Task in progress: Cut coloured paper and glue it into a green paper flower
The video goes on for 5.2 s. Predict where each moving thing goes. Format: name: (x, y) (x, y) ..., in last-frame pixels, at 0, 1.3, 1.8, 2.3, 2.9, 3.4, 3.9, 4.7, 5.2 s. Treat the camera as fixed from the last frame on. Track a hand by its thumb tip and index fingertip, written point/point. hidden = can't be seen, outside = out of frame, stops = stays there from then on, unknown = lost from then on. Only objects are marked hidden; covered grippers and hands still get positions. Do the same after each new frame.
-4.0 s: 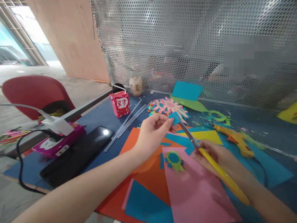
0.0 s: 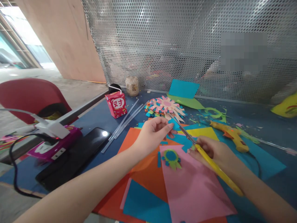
scissors with yellow and red handles: (195, 144) (204, 138) (196, 141) (205, 139) (241, 115) (248, 114) (255, 112) (211, 138) (224, 137)
small blue paper piece: (174, 125) (185, 149) (185, 146) (193, 145) (217, 120) (220, 120) (224, 119) (192, 141) (194, 140)
left hand: (174, 124)/(173, 129) (184, 153)/(181, 154) (185, 152)/(181, 154) (172, 140)/(174, 128) (176, 128)/(178, 121) (197, 111)/(195, 107) (217, 129)/(211, 121) (194, 150)/(186, 136) (187, 152)/(184, 138)
right hand: (187, 150)/(200, 154) (186, 149)/(192, 140) (185, 150)/(191, 142) (192, 145)/(200, 137) (219, 118)/(228, 117) unknown

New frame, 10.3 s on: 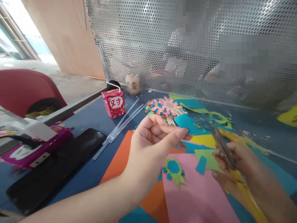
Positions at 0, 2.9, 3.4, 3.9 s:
scissors with yellow and red handles: (231, 166) hidden (264, 181) hidden
small blue paper piece: (185, 123) (201, 149) (201, 148) (198, 140)
left hand: (186, 129)/(168, 129) (200, 152)/(187, 149) (200, 151)/(187, 150) (197, 144)/(179, 144)

